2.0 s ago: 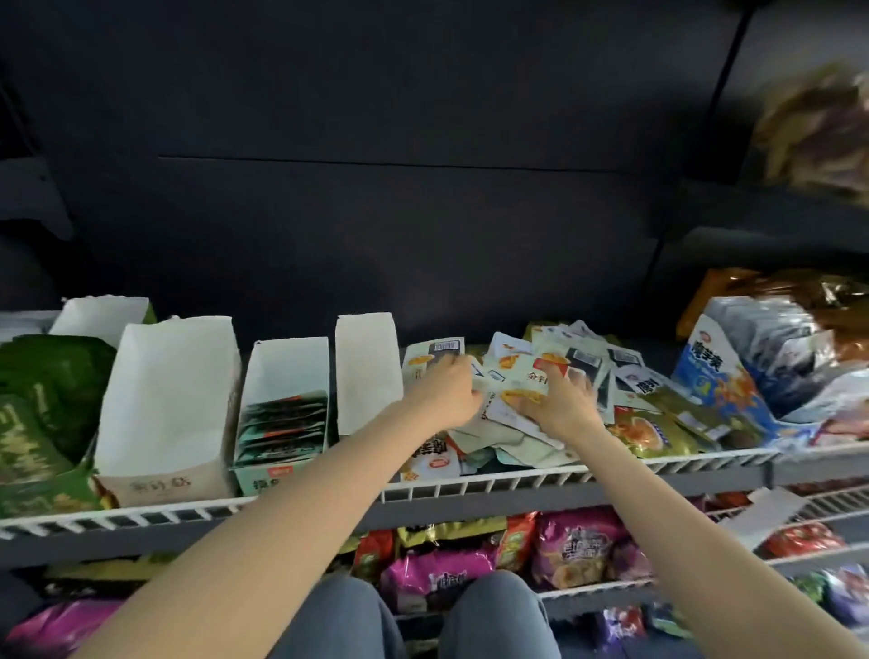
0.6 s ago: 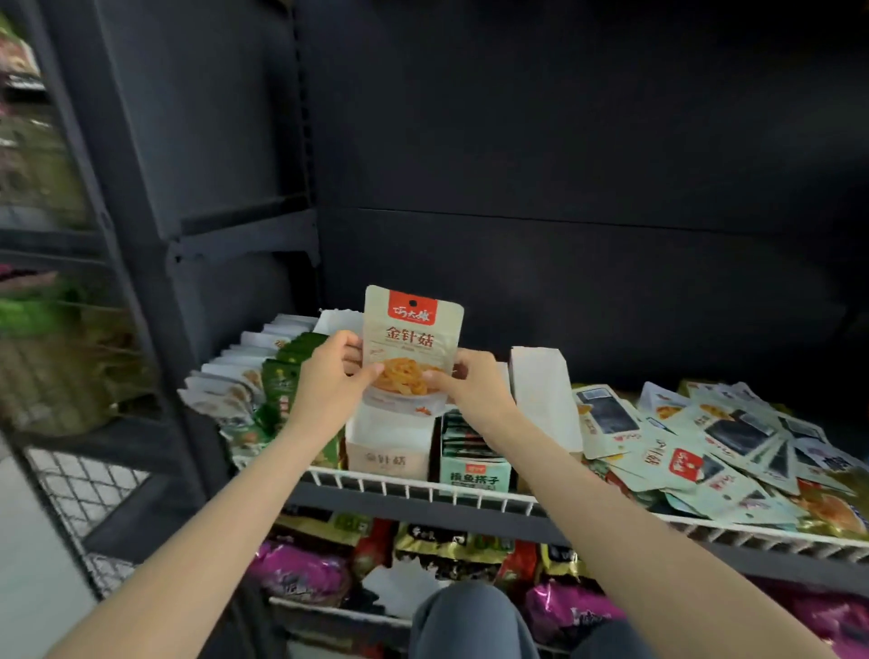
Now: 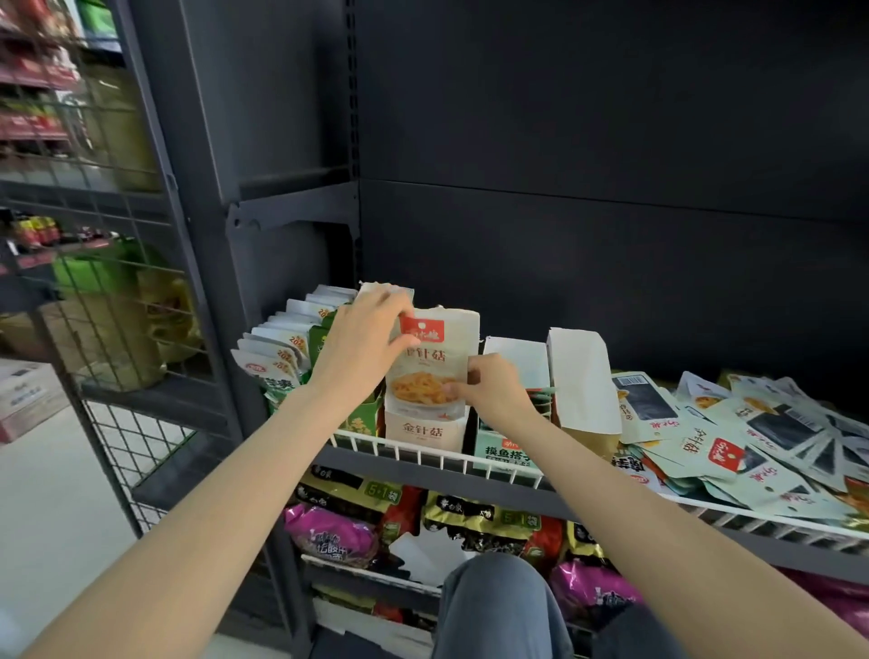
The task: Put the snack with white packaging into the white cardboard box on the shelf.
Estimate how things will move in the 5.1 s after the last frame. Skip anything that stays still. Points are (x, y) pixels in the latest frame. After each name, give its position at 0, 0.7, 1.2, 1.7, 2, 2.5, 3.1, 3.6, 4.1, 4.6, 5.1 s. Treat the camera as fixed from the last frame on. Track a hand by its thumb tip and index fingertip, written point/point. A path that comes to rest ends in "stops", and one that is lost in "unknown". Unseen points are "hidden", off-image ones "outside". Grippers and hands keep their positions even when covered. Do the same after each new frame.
white enoki mushroom snack packet: (430, 364) (427, 402) stops
white enoki mushroom snack packet: (646, 405) (646, 405) (672, 391) (639, 398) (704, 378) (607, 302) (433, 337) (425, 362) (427, 377) (432, 396) (432, 396)
white enoki mushroom snack packet: (699, 450) (699, 450) (699, 450) (699, 450) (699, 450) (699, 450) (699, 450) (699, 450) (699, 450) (699, 450) (684, 430)
left hand: (421, 334)/(410, 319) (449, 360)/(450, 353) (664, 394)/(659, 371) (658, 424)/(652, 427) (697, 362)/(693, 367) (564, 306)/(562, 292) (413, 317)/(404, 280) (406, 328)/(412, 321) (409, 347)/(411, 347) (458, 356)/(460, 360) (673, 406)/(664, 386)
right hand: (445, 384)/(442, 375) (462, 385)/(452, 371) (667, 403)/(667, 378) (700, 433)/(675, 406) (712, 397)/(712, 359) (638, 316)/(636, 322) (471, 350)/(464, 356) (458, 364)/(452, 365) (462, 377)/(461, 382) (507, 372)/(483, 372) (680, 430)/(710, 395)

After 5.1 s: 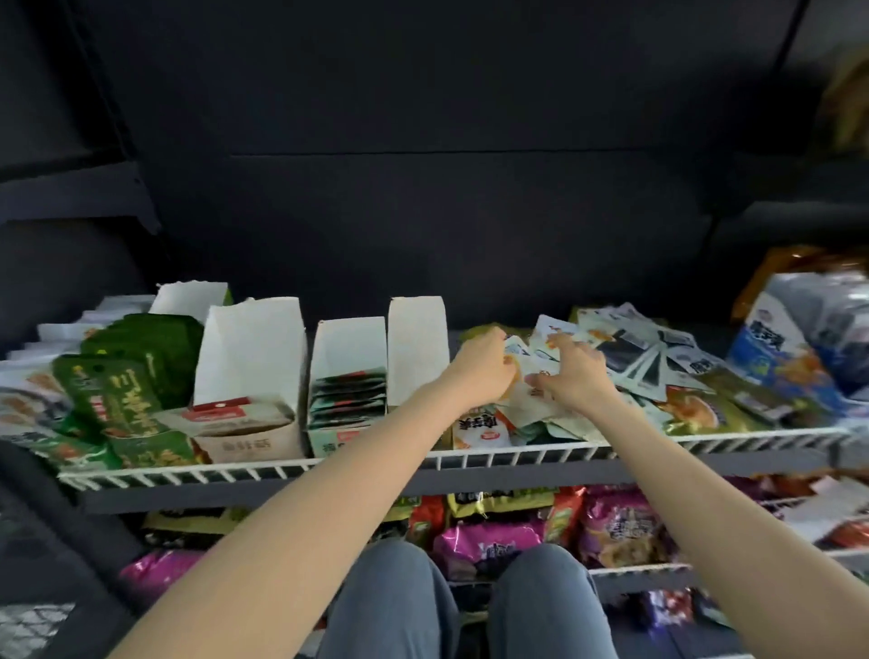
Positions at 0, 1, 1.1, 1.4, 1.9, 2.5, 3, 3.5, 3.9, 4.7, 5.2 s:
white enoki mushroom snack packet: (524, 380) (483, 292) (432, 290) (264, 306) (211, 388) (241, 416) (241, 416) hidden hidden hidden hidden
white enoki mushroom snack packet: hidden (525, 379) (525, 379) (525, 379) (525, 379) (525, 379) (523, 366) (552, 335) (452, 292) (212, 369) (230, 412)
left hand: (508, 360)/(503, 340) (449, 287)/(443, 291) (398, 287)/(392, 295) (232, 306)/(223, 291) (188, 362)/(199, 355) (285, 350)/(299, 348) (521, 391)/(515, 386) (536, 359)/(542, 349) (425, 259)/(431, 260) (194, 353)/(188, 365) (239, 385)/(243, 401)
right hand: (527, 379)/(553, 338) (500, 288)/(502, 278) (459, 295)/(460, 278) (311, 294)/(304, 275) (264, 369)/(274, 375) (366, 338)/(331, 339) (530, 389)/(556, 359) (559, 330)/(552, 325) (481, 295)/(477, 308) (264, 378)/(277, 390) (286, 387)/(275, 388)

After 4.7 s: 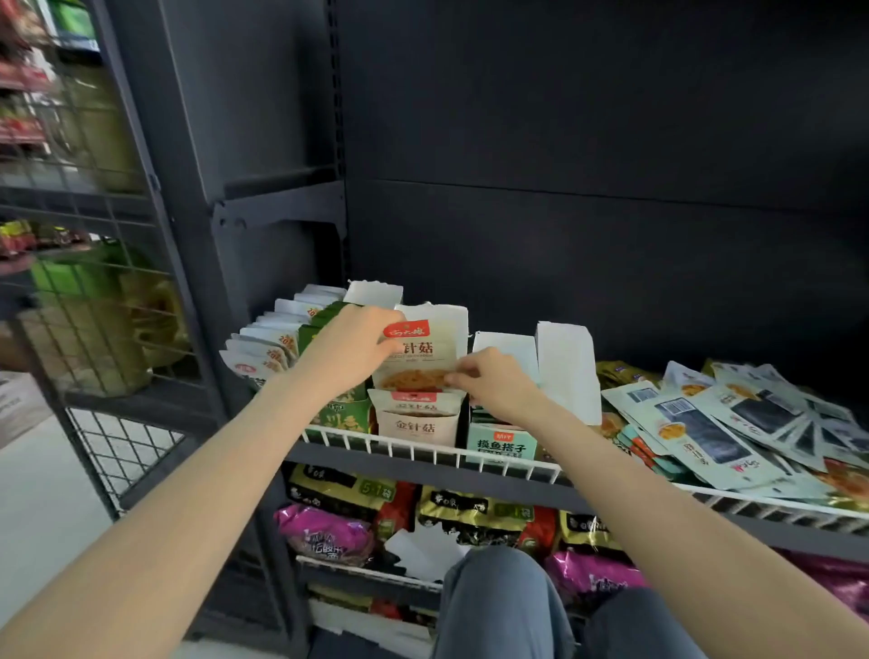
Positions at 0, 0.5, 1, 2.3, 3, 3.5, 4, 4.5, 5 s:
white enoki mushroom snack packet: (414, 356) (423, 394) (418, 391) hidden hidden hidden hidden hidden hidden
white enoki mushroom snack packet: (705, 439) (705, 439) (669, 427) (495, 307) (417, 363) (426, 394) (426, 394) hidden hidden
white enoki mushroom snack packet: hidden hidden hidden (654, 417) (654, 417) (654, 417) (666, 418) (647, 400) (650, 367)
left hand: (405, 341)/(398, 349) (436, 374)/(430, 388) (621, 359)/(627, 349) (461, 299)/(460, 295) (400, 336)/(404, 336) (443, 366)/(446, 372) (673, 397)/(663, 387) (685, 435)/(672, 439) (661, 311)/(663, 324)
right hand: (445, 372)/(447, 384) (463, 383)/(451, 382) (658, 390)/(652, 371) (526, 319)/(509, 310) (446, 347)/(451, 357) (487, 372)/(465, 373) (684, 412)/(686, 383) (713, 434)/(698, 412) (687, 381)/(692, 355)

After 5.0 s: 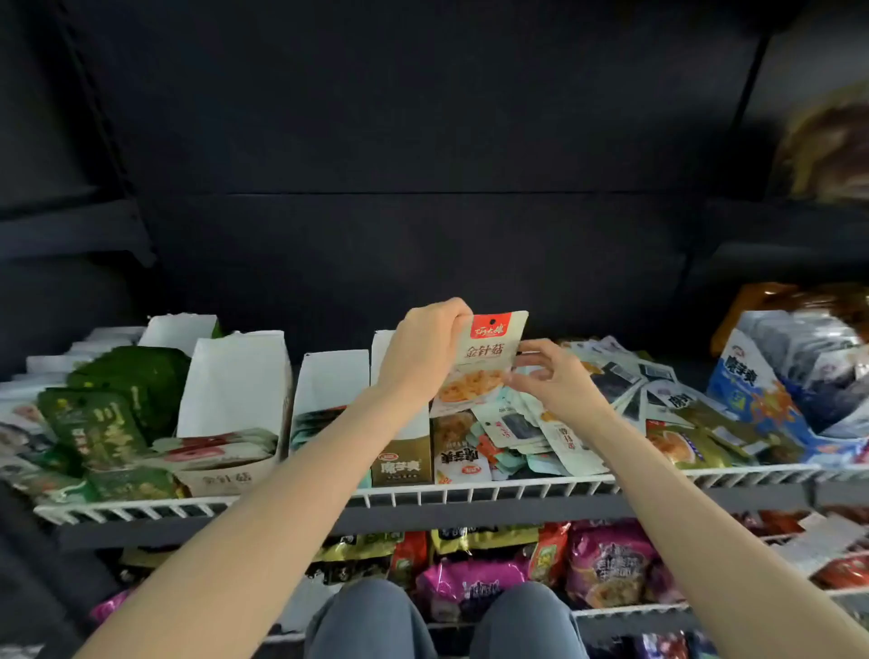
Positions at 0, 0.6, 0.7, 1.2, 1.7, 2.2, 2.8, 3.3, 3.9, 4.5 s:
white enoki mushroom snack packet: (477, 361) (266, 322) (237, 338) (225, 414) (219, 428) (213, 443) hidden hidden hidden hidden
white enoki mushroom snack packet: hidden hidden hidden hidden hidden (555, 379) (542, 359) (375, 331) (181, 399) (218, 444)
left hand: (459, 308)/(467, 320) (190, 325)/(193, 329) (161, 343)/(165, 342) (162, 392)/(180, 384) (297, 380)/(308, 379) (521, 397)/(513, 355) (528, 369)/(514, 335) (349, 313)/(353, 315) (141, 368)/(144, 361) (250, 380)/(264, 380)
right hand: (501, 373)/(508, 344) (290, 328)/(277, 328) (259, 345)/(247, 346) (240, 402)/(253, 413) (372, 377)/(352, 375) (553, 401)/(589, 356) (575, 347)/(566, 360) (402, 328)/(393, 323) (230, 386)/(243, 388) (318, 380)/(290, 382)

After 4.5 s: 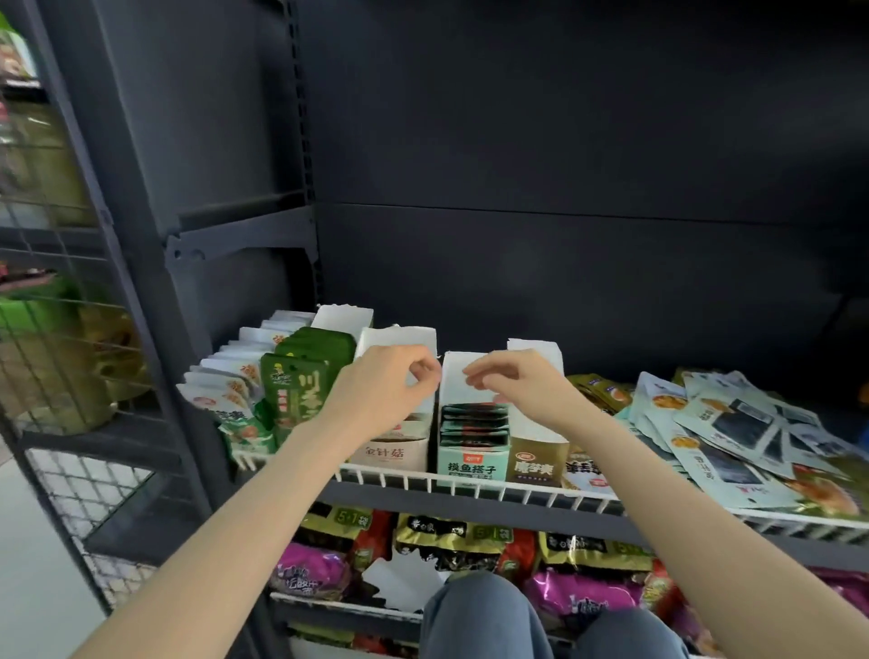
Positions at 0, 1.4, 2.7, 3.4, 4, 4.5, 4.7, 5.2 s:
white enoki mushroom snack packet: hidden (652, 355) (393, 413) (378, 415) hidden hidden hidden hidden
white enoki mushroom snack packet: hidden hidden (728, 428) (749, 409) (733, 392) (590, 324) (465, 331) (385, 387)
left hand: (441, 367)/(448, 369) (652, 344)/(646, 335) (380, 387)/(381, 391) (662, 401)/(653, 369) (683, 392)/(681, 385) (528, 317)/(527, 323) (423, 323)/(424, 328) (357, 364)/(352, 356)
right hand: (488, 375)/(464, 374) (703, 340)/(697, 332) (421, 394)/(415, 399) (690, 436)/(732, 398) (732, 379)/(727, 398) (583, 336)/(573, 325) (480, 334)/(473, 322) (413, 375)/(409, 375)

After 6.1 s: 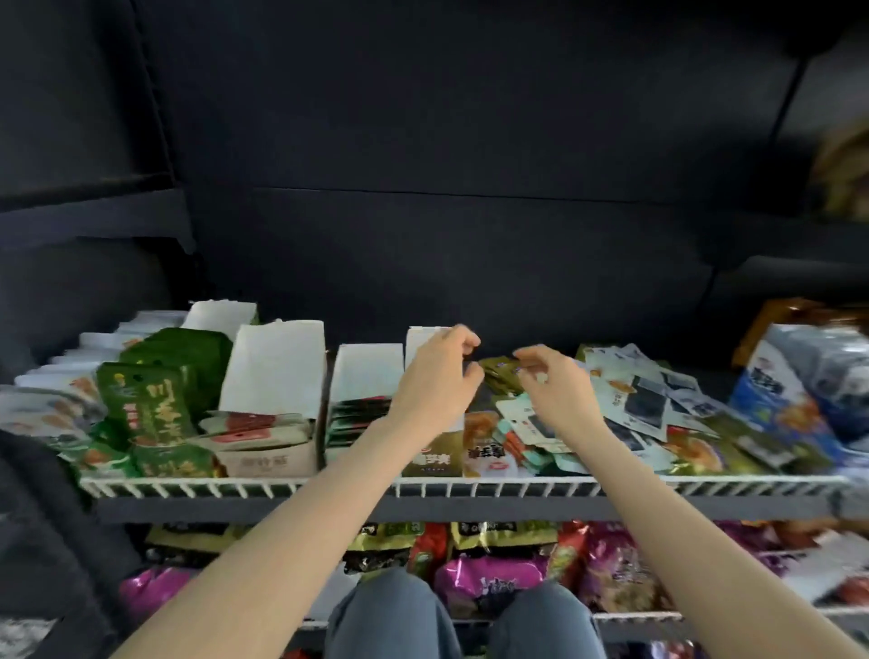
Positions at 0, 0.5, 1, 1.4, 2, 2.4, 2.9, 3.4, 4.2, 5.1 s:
white enoki mushroom snack packet: hidden (586, 401) (604, 373) (464, 333) (251, 373) (258, 419) (258, 419) hidden hidden hidden
white enoki mushroom snack packet: hidden hidden hidden hidden hidden hidden hidden (574, 400) (481, 298) (265, 390)
left hand: (479, 358)/(483, 336) (570, 407)/(563, 384) (569, 365)/(573, 367) (430, 312)/(425, 317) (215, 346)/(210, 309) (250, 381)/(261, 374) (516, 350)/(520, 335) (562, 399)/(555, 379) (447, 284)/(439, 297) (236, 368)/(243, 369)
right hand: (527, 369)/(521, 349) (607, 408)/(606, 396) (604, 346)/(596, 357) (491, 338)/(482, 321) (290, 368)/(284, 359) (305, 386)/(293, 391) (549, 373)/(555, 352) (599, 407)/(608, 401) (513, 313)/(504, 310) (286, 371)/(296, 382)

